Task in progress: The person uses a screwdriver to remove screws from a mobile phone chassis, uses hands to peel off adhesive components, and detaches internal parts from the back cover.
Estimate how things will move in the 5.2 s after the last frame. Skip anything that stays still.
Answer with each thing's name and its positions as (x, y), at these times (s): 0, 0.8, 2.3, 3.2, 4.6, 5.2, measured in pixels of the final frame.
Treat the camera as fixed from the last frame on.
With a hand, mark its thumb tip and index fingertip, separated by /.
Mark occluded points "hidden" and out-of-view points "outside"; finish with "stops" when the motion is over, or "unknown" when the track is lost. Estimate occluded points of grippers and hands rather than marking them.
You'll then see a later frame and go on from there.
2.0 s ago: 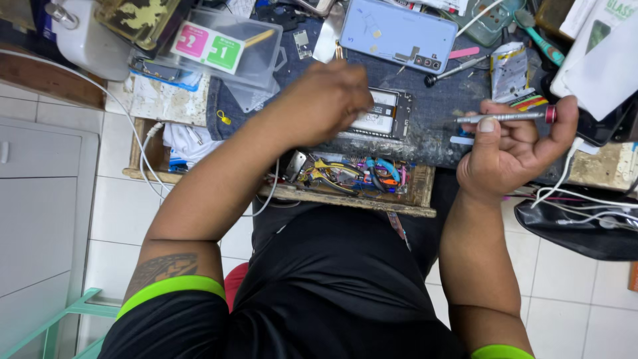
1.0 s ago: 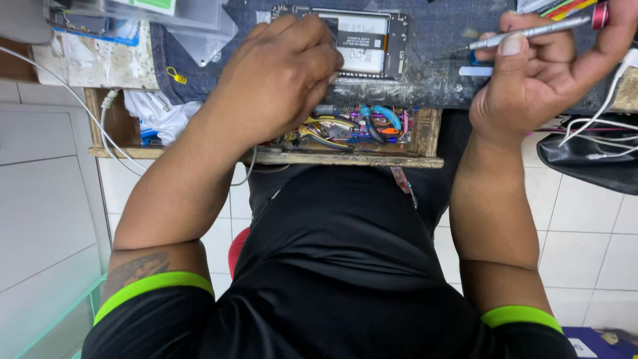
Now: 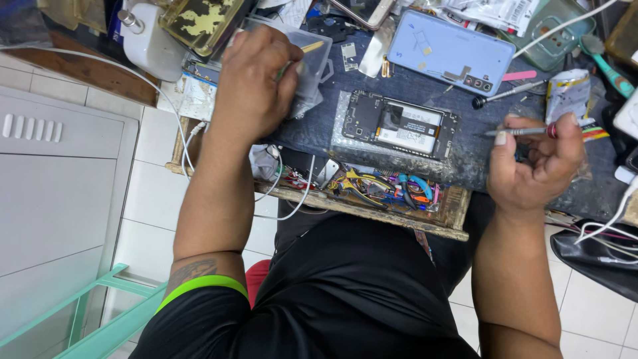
silver screwdriver with red cap: (522, 132) (546, 130) (492, 145) hidden hidden hidden
light blue phone back cover: (451, 53) (451, 53) (451, 53) (445, 47) (459, 81) (460, 81)
tiny pale square piece: (427, 51) (427, 51) (427, 51) (427, 51) hidden (412, 92)
left hand: (293, 68)/(294, 58) (324, 100)/(321, 91) (363, 150)/(376, 87) (361, 152)/(370, 93) (419, 80)/(421, 72) (424, 63)/(424, 31)
right hand: (507, 139)/(570, 123) (527, 139)/(607, 134) (489, 147)/(501, 145) (441, 83)/(440, 76) (444, 123)/(441, 106) (453, 122)/(447, 105)

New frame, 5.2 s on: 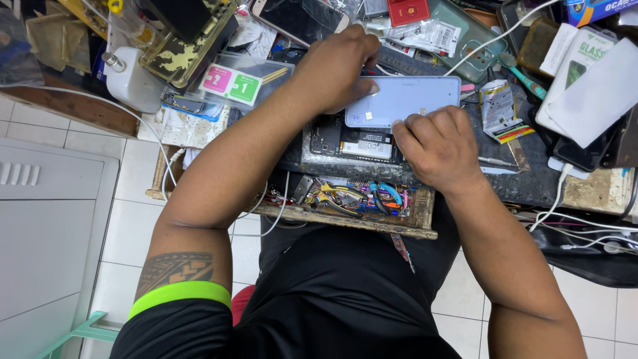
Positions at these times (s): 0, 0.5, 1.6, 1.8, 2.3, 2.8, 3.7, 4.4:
light blue phone back cover: (403, 102) (407, 101) (413, 103) (412, 105) (432, 99) (447, 99) (443, 106) (436, 106)
tiny pale square piece: (369, 116) (371, 116) (375, 116) (375, 118) (393, 109) (407, 110) hidden (393, 121)
left hand: (374, 91)/(369, 66) (362, 93)/(372, 84) (369, 88)/(368, 82) (372, 89)/(373, 81) (363, 67)/(364, 55) (366, 91)/(365, 89) (392, 120)/(392, 112) (387, 110)/(399, 102)
right hand: (404, 136)/(397, 122) (406, 138)/(401, 124) (412, 139)/(407, 124) (412, 138)/(407, 124) (430, 136)/(423, 122) (445, 133)/(439, 120) (432, 141)/(427, 125) (431, 143)/(427, 128)

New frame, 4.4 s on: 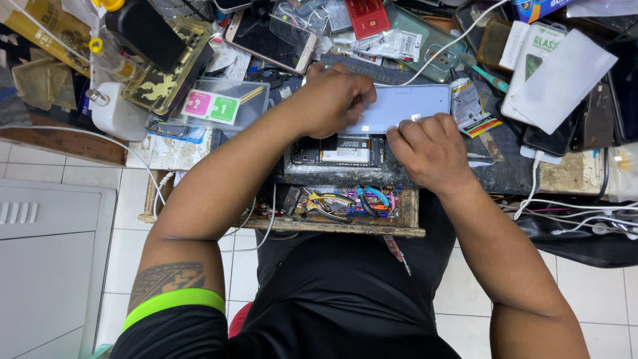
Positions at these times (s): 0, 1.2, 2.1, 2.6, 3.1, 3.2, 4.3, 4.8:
light blue phone back cover: (397, 110) (420, 103) (418, 105) (421, 106) (429, 103) (431, 103) (387, 149) (384, 147)
tiny pale square piece: (365, 128) (384, 113) hidden hidden hidden hidden (334, 112) (334, 112)
left hand: (356, 118)/(366, 109) (343, 109)/(345, 99) (382, 116)/(388, 110) (354, 82)/(364, 65) (348, 102)/(356, 93) (349, 100)/(354, 89) (349, 167)/(357, 153) (344, 167)/(352, 152)
right hand: (399, 144)/(392, 131) (417, 137)/(410, 123) (410, 143)/(405, 127) (418, 138)/(413, 126) (430, 137)/(423, 125) (432, 133)/(426, 125) (386, 176)/(379, 168) (386, 173)/(388, 168)

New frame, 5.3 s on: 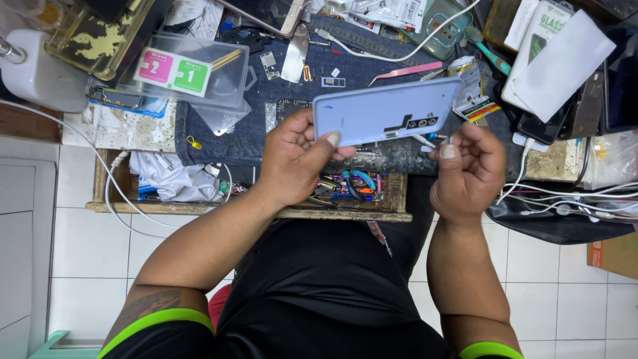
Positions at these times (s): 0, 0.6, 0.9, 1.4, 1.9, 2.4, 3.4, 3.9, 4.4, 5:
light blue phone back cover: (385, 112) (365, 120) (365, 120) (364, 120) (361, 117) (364, 119) (330, 91) (256, 76) (234, 80) (225, 81)
small gold flex-cable button part: (307, 73) (307, 73) (307, 73) (307, 73) (307, 73) (307, 73) (307, 73) (307, 73) (307, 73) (295, 63)
left hand: (334, 135)/(339, 119) (316, 143)/(320, 131) (316, 145)/(322, 129) (318, 145)/(324, 129) (316, 140)/(322, 123) (318, 142)/(324, 124) (300, 118)/(308, 93) (237, 102)/(238, 74) (214, 115)/(208, 78) (213, 112)/(204, 77)
right hand: (448, 147)/(464, 132) (413, 146)/(423, 142) (409, 141)/(413, 135) (400, 145)/(392, 141) (395, 145)/(395, 140) (395, 146)/(394, 141) (377, 98)/(373, 99) (414, 86)/(414, 79) (342, 84)/(343, 76) (304, 75)/(307, 50)

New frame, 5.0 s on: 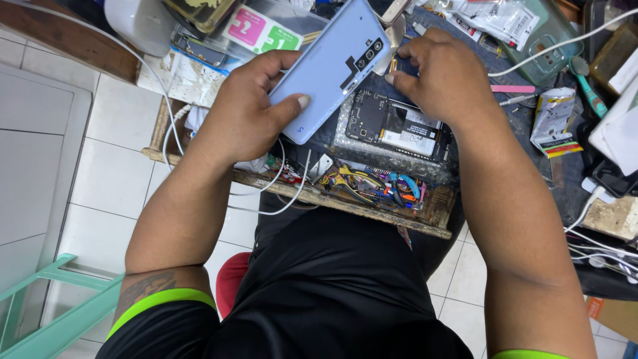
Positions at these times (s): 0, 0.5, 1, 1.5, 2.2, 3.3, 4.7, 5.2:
light blue phone back cover: (329, 70) (341, 86) (342, 112) (373, 176) (388, 248) (385, 254) (376, 252) (374, 252)
small gold flex-cable button part: (393, 66) (396, 102) (400, 140) (404, 180) (393, 224) (391, 230) (375, 235) (371, 234)
left hand: (306, 98)/(309, 60) (314, 119)/(313, 87) (334, 151)/(324, 131) (342, 199)/(352, 180) (354, 229)/(374, 194) (358, 226)/(383, 196) (366, 238)/(371, 220) (364, 236)/(371, 220)
right hand: (395, 79)/(406, 54) (406, 73)/(412, 65) (399, 121)/(405, 111) (407, 181)/(407, 172) (402, 230)/(400, 220) (400, 235)/(386, 216) (390, 241)/(391, 229) (390, 240)/(390, 232)

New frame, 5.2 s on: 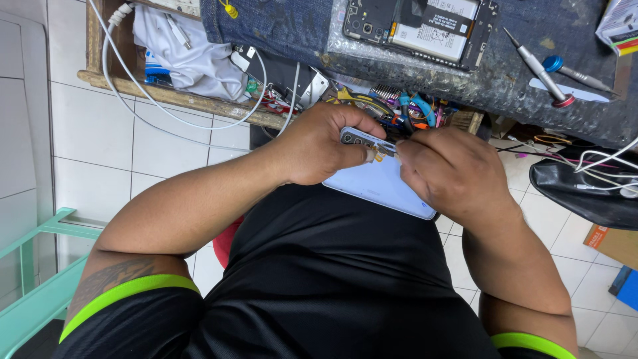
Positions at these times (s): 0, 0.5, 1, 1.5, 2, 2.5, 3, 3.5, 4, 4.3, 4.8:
right hand: (404, 159)/(405, 149) (400, 165)/(396, 152) (395, 165)/(395, 149) (393, 167)/(392, 148) (397, 169)/(399, 155) (401, 167)/(403, 153) (397, 163)/(403, 153) (400, 164)/(403, 152) (410, 162)/(417, 153) (407, 162)/(412, 152) (401, 152)/(404, 144)

